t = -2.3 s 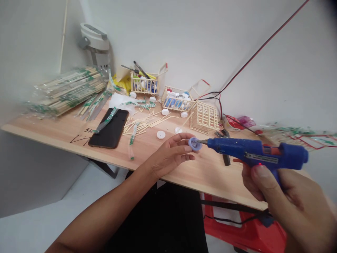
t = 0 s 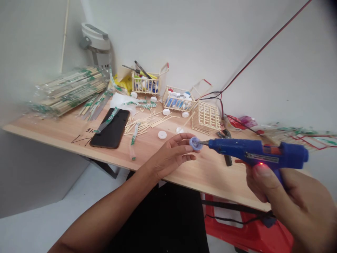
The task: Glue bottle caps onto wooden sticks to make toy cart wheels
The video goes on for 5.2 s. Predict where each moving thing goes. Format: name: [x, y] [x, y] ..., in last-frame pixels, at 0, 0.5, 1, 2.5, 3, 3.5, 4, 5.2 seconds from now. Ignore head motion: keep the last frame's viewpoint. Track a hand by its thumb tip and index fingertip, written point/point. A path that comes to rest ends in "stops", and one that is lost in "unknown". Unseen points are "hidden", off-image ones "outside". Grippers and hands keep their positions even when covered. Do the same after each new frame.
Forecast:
blue hot glue gun: [258, 154] [257, 154] [274, 152] [308, 166] [272, 165] [273, 169] stops
blue bottle cap: [195, 144] [197, 144] [197, 145] [192, 145] [192, 145] [185, 146] [178, 160] [177, 159]
left hand: [195, 148]/[193, 138] [195, 148]/[195, 138] [197, 150]/[195, 139] [191, 147]/[190, 137] [190, 147]/[188, 137] [183, 150]/[183, 139] [175, 167]/[176, 154] [174, 165]/[177, 153]
right hand: [253, 171]/[272, 202] [253, 167]/[270, 198] [279, 161]/[258, 171] [298, 167]/[297, 163] [274, 171]/[276, 162] [292, 160]/[288, 151] [179, 131]/[173, 128] [162, 121]/[158, 123]

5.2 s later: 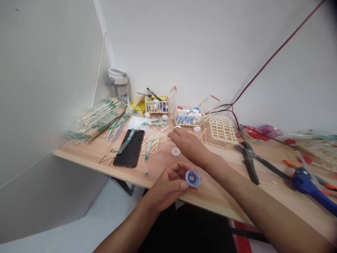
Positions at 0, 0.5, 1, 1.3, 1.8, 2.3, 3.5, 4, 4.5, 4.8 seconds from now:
blue bottle cap: [193, 179] [203, 173] [202, 173] [202, 173] [202, 173] [202, 173] [200, 173] [204, 174] [212, 163] [212, 159]
wooden stick: hidden [246, 159] [239, 160] [235, 160] [234, 160] [233, 160] [225, 155] [228, 156] [227, 152] [221, 147]
left hand: [191, 185]/[192, 172] [202, 179]/[200, 167] [201, 179]/[200, 167] [201, 179]/[200, 167] [201, 180]/[200, 167] [201, 180]/[200, 168] [199, 178]/[198, 169] [204, 178]/[203, 166] [201, 156]/[203, 149] [222, 150]/[227, 145]
right hand: [174, 139]/[171, 141] [234, 163]/[231, 162] unknown

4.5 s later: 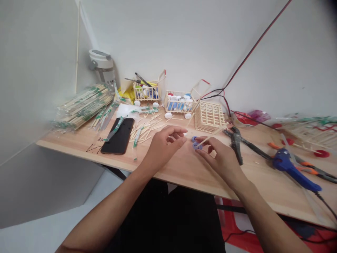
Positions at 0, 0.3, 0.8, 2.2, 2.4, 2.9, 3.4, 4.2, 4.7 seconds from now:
wooden stick: [212, 135] [206, 130] [203, 133] [199, 133] [199, 133] [199, 133] [199, 132] [199, 132] [200, 130]
left hand: [185, 139]/[187, 132] [206, 133]/[211, 128] [205, 134]/[209, 128] [203, 131]/[199, 136] [203, 131]/[199, 136] [203, 131]/[199, 136] [203, 131]/[200, 136] [203, 132]/[202, 135] [204, 131]/[203, 135]
right hand: [198, 149]/[198, 142] [196, 144]/[197, 141] [194, 147]/[194, 145] [196, 143]/[195, 144] [196, 143]/[195, 144] [196, 143]/[195, 145] [196, 142]/[194, 144] [193, 148]/[194, 143] [196, 145]/[196, 141]

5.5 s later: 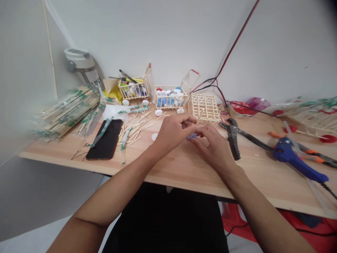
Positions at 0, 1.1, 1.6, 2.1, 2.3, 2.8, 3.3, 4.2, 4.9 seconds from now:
left hand: [199, 126]/[197, 128] [199, 127]/[197, 129] [197, 125]/[192, 132] [196, 127]/[187, 135] [196, 128]/[189, 136] [199, 129]/[189, 138] [199, 129]/[192, 137] stops

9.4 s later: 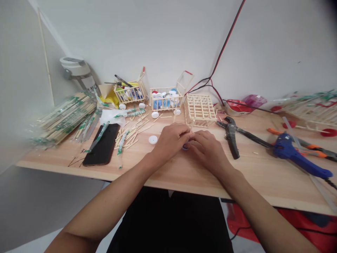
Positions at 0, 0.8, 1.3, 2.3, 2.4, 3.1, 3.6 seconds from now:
blue bottle cap: [185, 147] [190, 143] [199, 138] [212, 130] [213, 129] [198, 137] [196, 138]
wooden stick: [190, 132] [199, 133] [215, 122] hidden hidden [207, 128] [206, 129]
left hand: [192, 134]/[184, 143] [189, 148]/[186, 137] [194, 149]/[194, 135] [190, 137]/[184, 146] [189, 134]/[183, 145] [195, 137]/[189, 140] [194, 137]/[190, 142]
right hand: [188, 144]/[187, 143] [194, 138]/[194, 143] [204, 131]/[202, 134] [213, 128]/[212, 129] [214, 127]/[213, 129] [201, 134]/[200, 131] [199, 134]/[199, 132]

